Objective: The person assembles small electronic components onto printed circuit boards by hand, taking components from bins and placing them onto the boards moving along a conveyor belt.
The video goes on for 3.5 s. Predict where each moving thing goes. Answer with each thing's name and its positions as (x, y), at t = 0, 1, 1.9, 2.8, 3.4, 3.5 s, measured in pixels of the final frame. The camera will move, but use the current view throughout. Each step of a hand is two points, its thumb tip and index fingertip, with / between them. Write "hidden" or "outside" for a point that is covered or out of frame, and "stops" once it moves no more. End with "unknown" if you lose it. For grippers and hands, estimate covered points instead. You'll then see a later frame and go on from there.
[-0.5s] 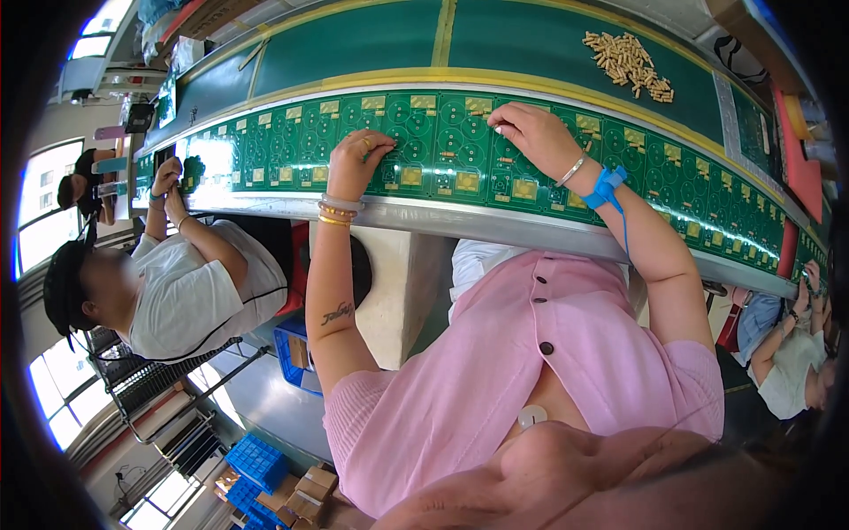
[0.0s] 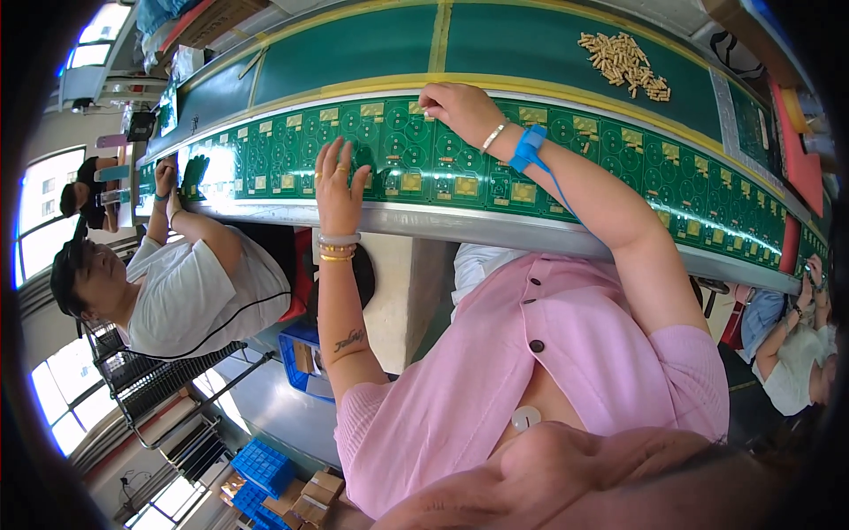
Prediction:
green printed circuit board: (342, 151) (341, 149) (339, 154) (272, 150) stops
small white electronic component: (427, 114) (455, 81) (557, 144) (494, 146) (416, 111) (409, 111)
left hand: (370, 169)/(358, 148) (361, 182)/(334, 160) (361, 190)/(335, 158) (376, 188)/(367, 146) (420, 62)/(420, 58) (413, 64)/(413, 59)
right hand: (428, 113)/(430, 108) (468, 81)/(457, 72) (555, 146)/(555, 140) (498, 150)/(495, 140) (423, 113)/(420, 106) (416, 112)/(413, 105)

